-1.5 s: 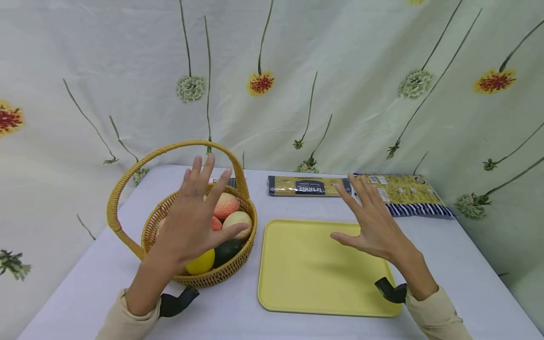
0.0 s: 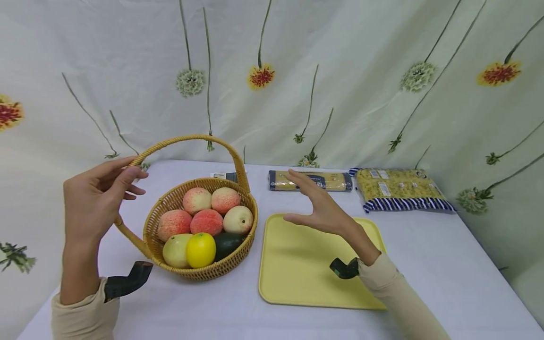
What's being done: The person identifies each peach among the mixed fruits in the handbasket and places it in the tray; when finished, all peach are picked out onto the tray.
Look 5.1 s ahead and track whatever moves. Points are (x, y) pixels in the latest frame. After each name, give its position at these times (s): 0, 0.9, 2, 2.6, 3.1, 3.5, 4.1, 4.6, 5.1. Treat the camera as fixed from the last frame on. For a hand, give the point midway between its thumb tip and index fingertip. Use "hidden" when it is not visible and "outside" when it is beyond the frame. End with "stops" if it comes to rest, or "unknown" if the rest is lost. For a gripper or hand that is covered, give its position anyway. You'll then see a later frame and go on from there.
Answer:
pale pink-and-cream peach: (238, 220) (238, 220) (238, 220) (237, 220) (238, 220) (238, 220) (234, 216) (223, 209) (224, 210)
right hand: (275, 195) (228, 201) (215, 216) (219, 223) (218, 222) (218, 222) (213, 216) (206, 206) (208, 210)

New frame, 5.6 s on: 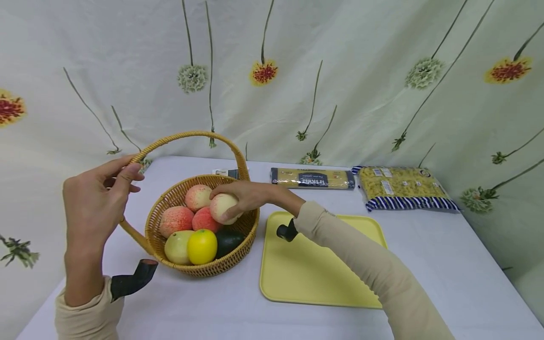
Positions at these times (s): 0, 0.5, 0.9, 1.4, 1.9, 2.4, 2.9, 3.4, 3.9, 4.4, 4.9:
pale pink-and-cream peach: (224, 209) (229, 206) (237, 207) (254, 211) (274, 205) (286, 209) (288, 220) stops
right hand: (207, 208) (212, 204) (224, 205) (238, 209) (260, 206) (271, 208) (274, 214) stops

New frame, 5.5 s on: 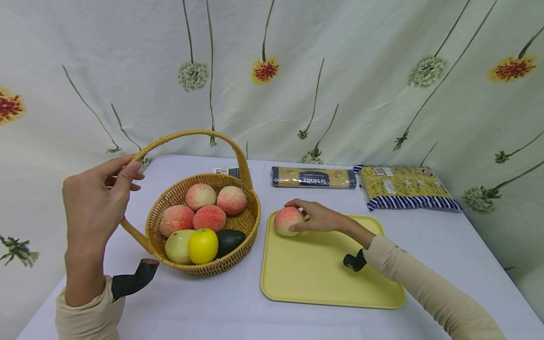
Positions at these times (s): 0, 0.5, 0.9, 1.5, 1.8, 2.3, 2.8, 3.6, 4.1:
left hand: (130, 161) (130, 161) (130, 162) (146, 155) (148, 163) (137, 186) (124, 210) (122, 195) (123, 189)
right hand: (277, 216) (277, 216) (275, 204) (247, 194) (233, 195) (224, 187) (214, 189) (214, 197) (214, 198)

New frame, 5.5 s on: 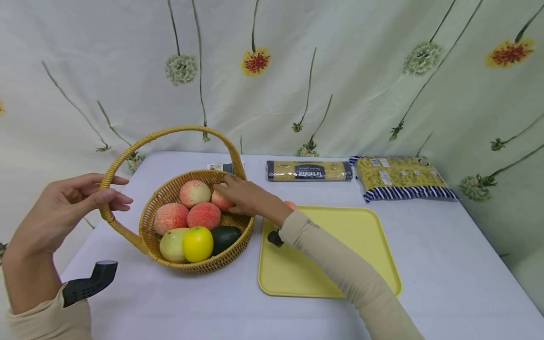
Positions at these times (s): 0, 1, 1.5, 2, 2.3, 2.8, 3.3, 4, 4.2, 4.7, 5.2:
pink speckled peach: (225, 196) (228, 201) (259, 202) (287, 193) (300, 196) (315, 200) (320, 208) (319, 216) stops
right hand: (210, 200) (213, 198) (245, 197) (274, 188) (288, 192) (302, 196) (305, 203) (305, 212) stops

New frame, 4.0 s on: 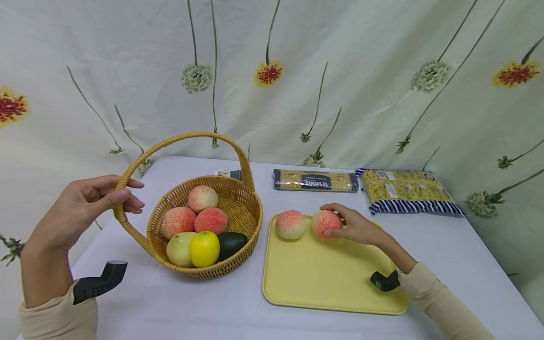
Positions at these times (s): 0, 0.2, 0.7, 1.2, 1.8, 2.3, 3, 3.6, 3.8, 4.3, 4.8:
right hand: (312, 220) (310, 221) (309, 221) (311, 221) (311, 205) (289, 199) (249, 201) (216, 201) (207, 200) (192, 201) (185, 199)

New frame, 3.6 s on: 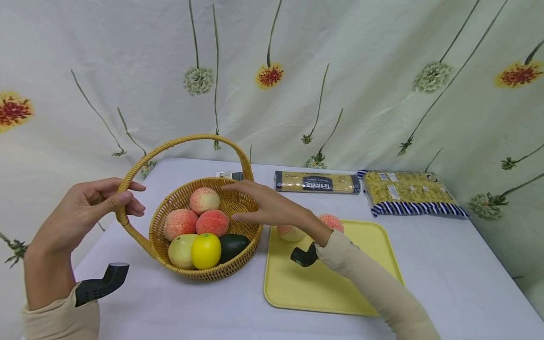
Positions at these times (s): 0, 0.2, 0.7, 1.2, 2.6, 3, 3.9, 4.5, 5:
right hand: (218, 203) (209, 201) (193, 203) (186, 201) (184, 212) (186, 218) (198, 221) stops

